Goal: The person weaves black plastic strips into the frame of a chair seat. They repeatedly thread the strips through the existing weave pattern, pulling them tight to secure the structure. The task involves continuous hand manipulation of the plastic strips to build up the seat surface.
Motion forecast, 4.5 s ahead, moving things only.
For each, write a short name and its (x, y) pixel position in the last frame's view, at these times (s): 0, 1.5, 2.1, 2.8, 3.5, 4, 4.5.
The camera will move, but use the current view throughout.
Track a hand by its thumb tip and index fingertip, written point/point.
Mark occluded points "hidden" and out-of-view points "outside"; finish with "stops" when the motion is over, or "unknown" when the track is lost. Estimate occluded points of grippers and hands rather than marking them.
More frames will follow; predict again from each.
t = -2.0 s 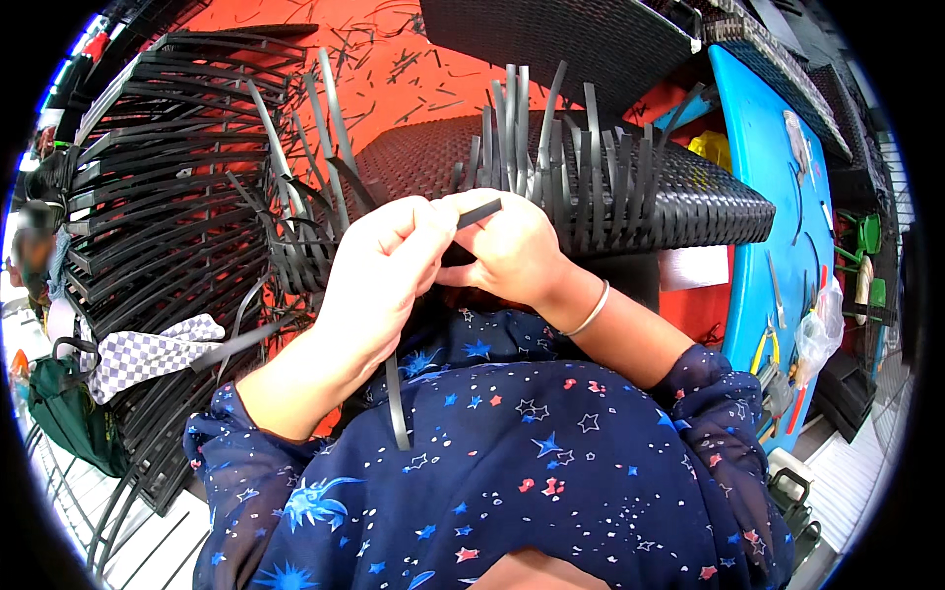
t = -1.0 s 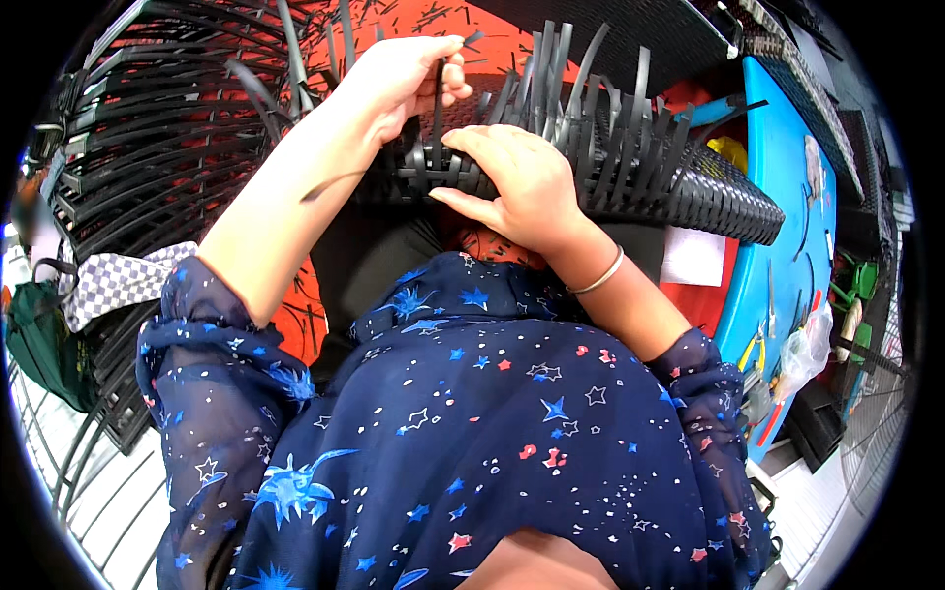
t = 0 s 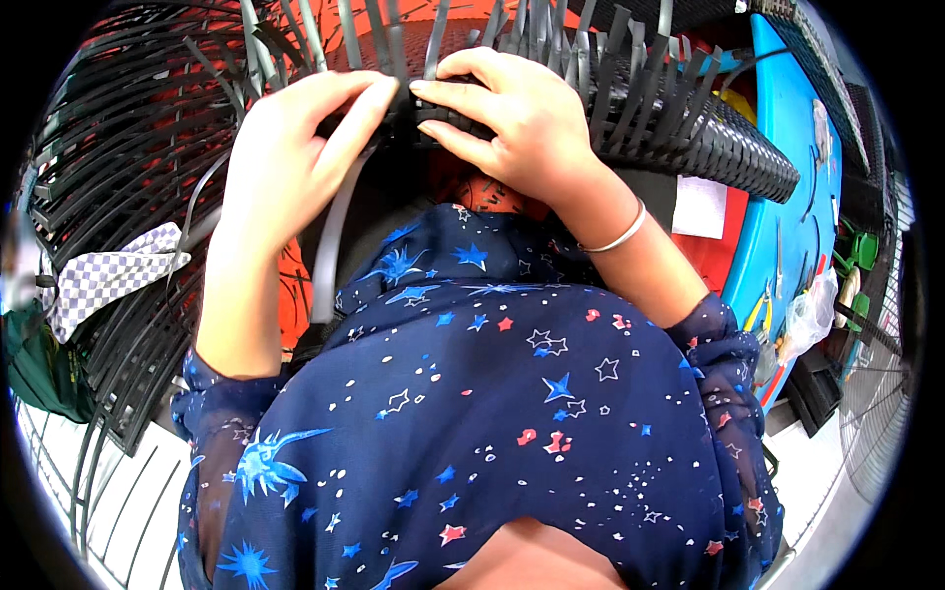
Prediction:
black woven chair seat panel with loose strip ends: (569, 96) (573, 92) (560, 92) (571, 79) (571, 65) stops
left hand: (382, 100)/(381, 78) outside/(442, 12) (334, 27)/outside (366, 105)/(398, 71) (402, 82)/(392, 77) (408, 39)/(390, 83) (423, 54)/(387, 88)
right hand: (434, 123)/(429, 91) (432, 127)/(433, 93) (432, 123)/(418, 90) (441, 120)/(426, 87) (432, 124)/(426, 91) (419, 145)/(423, 105) (411, 157)/(406, 98)

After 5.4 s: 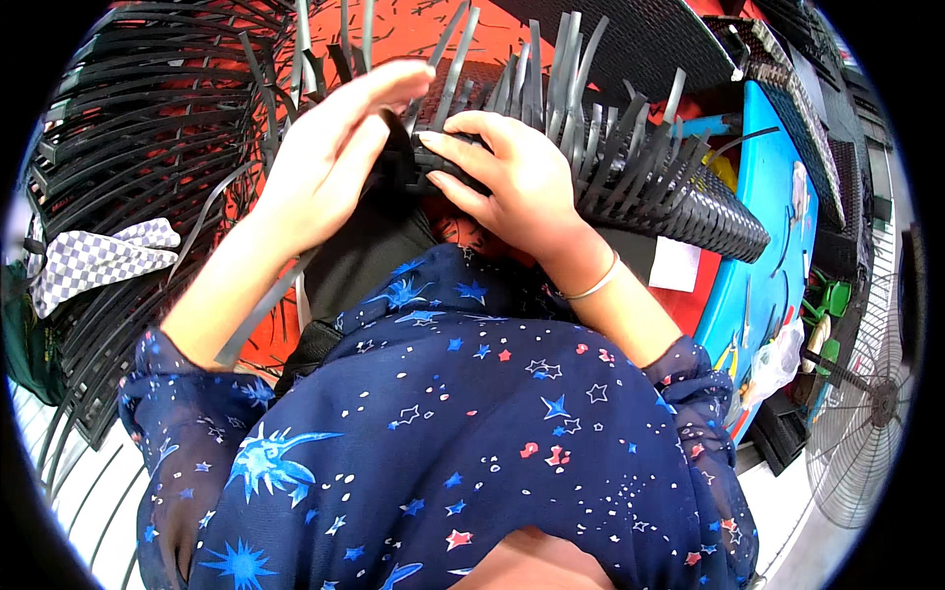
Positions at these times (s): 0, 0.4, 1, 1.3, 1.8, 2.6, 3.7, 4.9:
black woven chair seat panel with loose strip ends: (561, 155) (577, 148) (579, 139) (566, 143) (546, 160) (579, 165) (575, 156) (548, 161)
left hand: (386, 114)/(418, 75) (432, 142)/(440, 188) (485, 158)/(420, 210) (462, 60)/(445, 105) (457, 42)/(466, 64) (422, 104)/(408, 63) (423, 70)/(400, 99) (419, 49)/(442, 64)
right hand: (441, 177)/(433, 141) (447, 175)/(442, 136) (439, 186)/(438, 151) (433, 190)/(428, 156) (429, 171)/(424, 130) (428, 167)/(429, 133) (401, 183)/(434, 146) (416, 189)/(414, 135)

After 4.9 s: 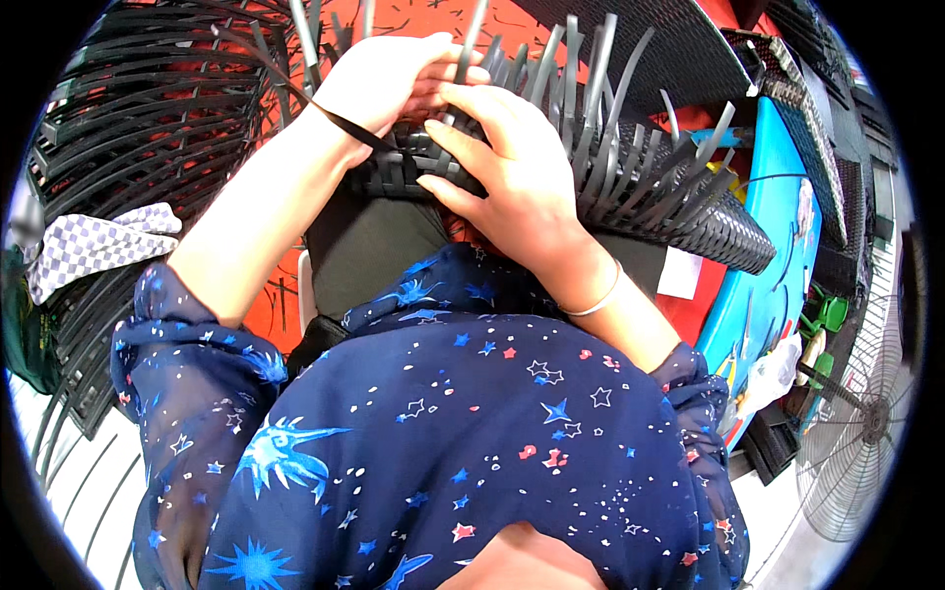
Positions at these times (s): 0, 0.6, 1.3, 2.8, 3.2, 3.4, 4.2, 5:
left hand: (446, 41)/(466, 59) (398, 156)/(439, 163) (459, 86)/(403, 161) (397, 142)/(391, 114) (406, 141)/(409, 131) (405, 113)/(409, 136) (439, 35)/(420, 64) (374, 163)/(369, 129)
right hand: (433, 183)/(436, 128) (437, 180)/(443, 130) (426, 201)/(438, 134) (424, 181)/(429, 135) (422, 178)/(431, 126) (421, 175)/(436, 110) (411, 183)/(424, 123) (411, 179)/(409, 141)

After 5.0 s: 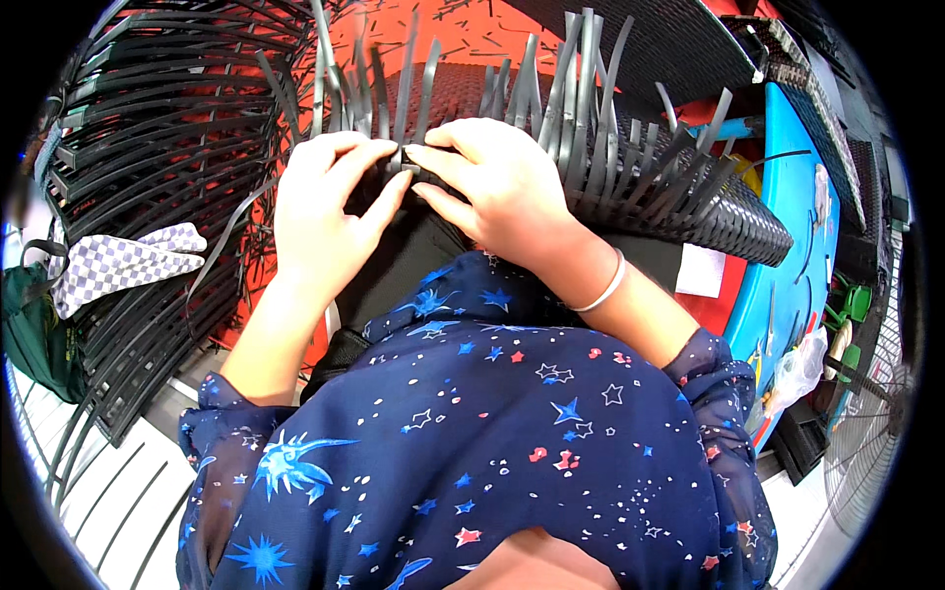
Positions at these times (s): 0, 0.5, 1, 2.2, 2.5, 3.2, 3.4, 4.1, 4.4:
black woven chair seat panel with loose strip ends: (561, 159) (572, 159) (565, 151) (541, 161) (540, 169) (521, 161) (523, 152) stops
left hand: (391, 176)/(384, 144) (393, 170)/(384, 163) (377, 187)/(409, 199) (407, 59)/(408, 55) (347, 153)/(337, 142) (351, 186)/(330, 155) (334, 176)/(320, 150) (283, 155)/(313, 161) (279, 172)/(309, 160)
right hand: (426, 190)/(422, 153) (433, 187)/(431, 155) (429, 189)/(425, 155) (425, 194)/(411, 153) (425, 195)/(413, 147) (427, 193)/(416, 148) (431, 200)/(420, 154) (714, 268)/(705, 263) (729, 267)/(712, 249)

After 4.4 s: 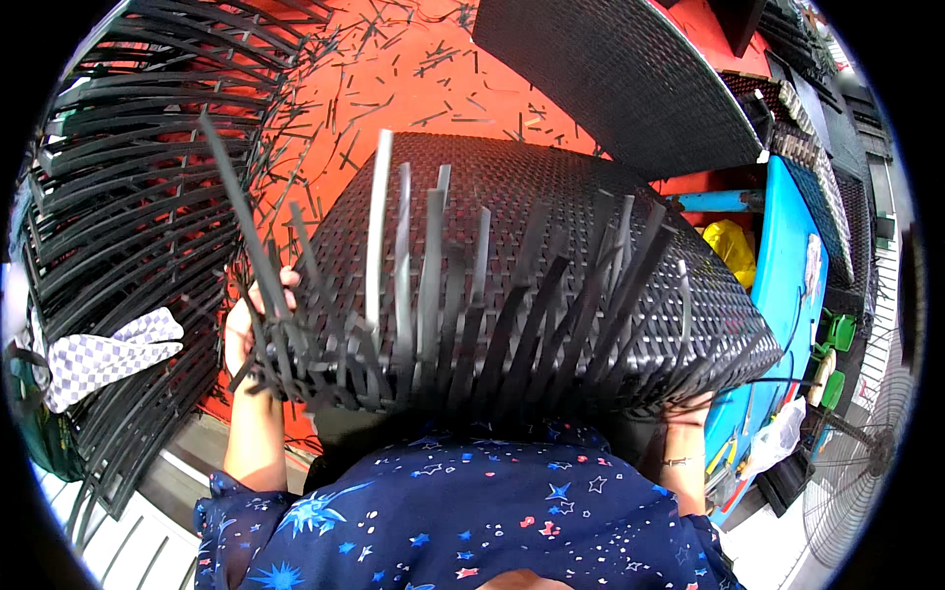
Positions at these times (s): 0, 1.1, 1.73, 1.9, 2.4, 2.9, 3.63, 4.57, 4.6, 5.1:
black woven chair seat panel with loose strip ends: (509, 280) (542, 360) (575, 352) (554, 374) (526, 448) (565, 435) (571, 428) (556, 382) (549, 385) (552, 394)
left hand: (253, 324)/(284, 298) (255, 364)/(322, 344) (273, 356)/(355, 328) (264, 380)/(340, 351) (403, 478)/(348, 427) (435, 499)/(433, 513) (465, 489)/(475, 488) (476, 430)/(480, 398) (474, 432)/(478, 400) (482, 444)/(467, 391)
right hand: (711, 362)/(696, 343) (776, 335)/(748, 286) (766, 325)/(741, 288) (748, 349)/(723, 312) (739, 432)/(731, 424) (476, 458)/(487, 447) (516, 443)/(490, 480) (445, 535)/(489, 556) (442, 539)/(486, 558) (517, 431)/(516, 408)

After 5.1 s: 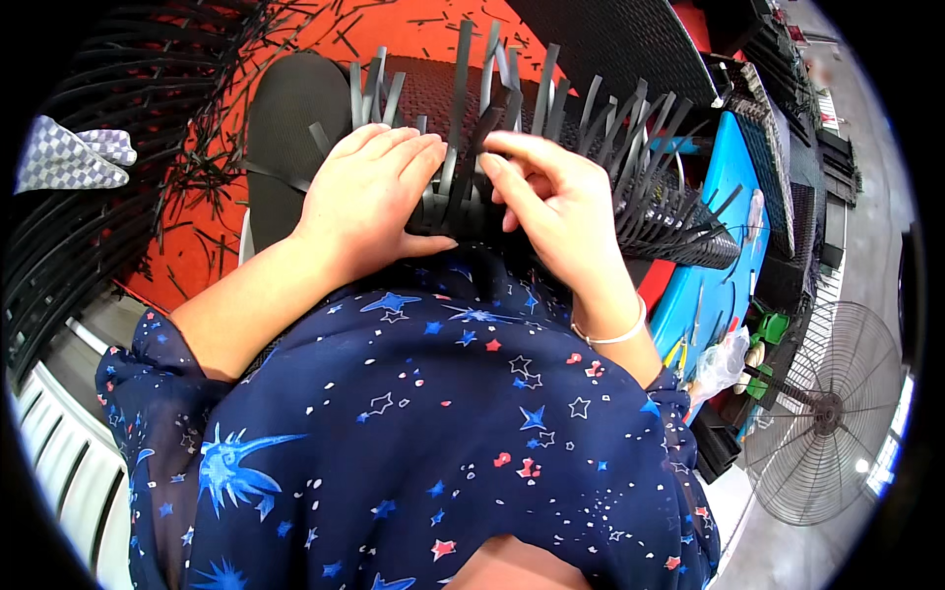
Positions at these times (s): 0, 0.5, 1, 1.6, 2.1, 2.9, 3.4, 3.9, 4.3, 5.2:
black woven chair seat panel with loose strip ends: (520, 162) (515, 154) (514, 139) (507, 161) (529, 165) (572, 157) (576, 160) (554, 178) (557, 180) (579, 177)
left hand: (437, 233)/(438, 145) (446, 240)/(447, 152) (439, 252)/(447, 174) (435, 247)/(449, 164) (433, 195)/(446, 155) (486, 124)/(493, 145) (519, 159)/(512, 176) (450, 77)/(439, 125) (511, 174)/(557, 96) (474, 212)/(469, 227)
right hand: (491, 165)/(489, 154) (501, 180)/(474, 192) (501, 136)/(548, 199) (533, 107)/(497, 179) (517, 139)/(519, 129) (502, 172)/(501, 171) (489, 164)/(498, 187) (489, 158)/(492, 178) (488, 158)/(492, 173) (480, 162)/(487, 179)

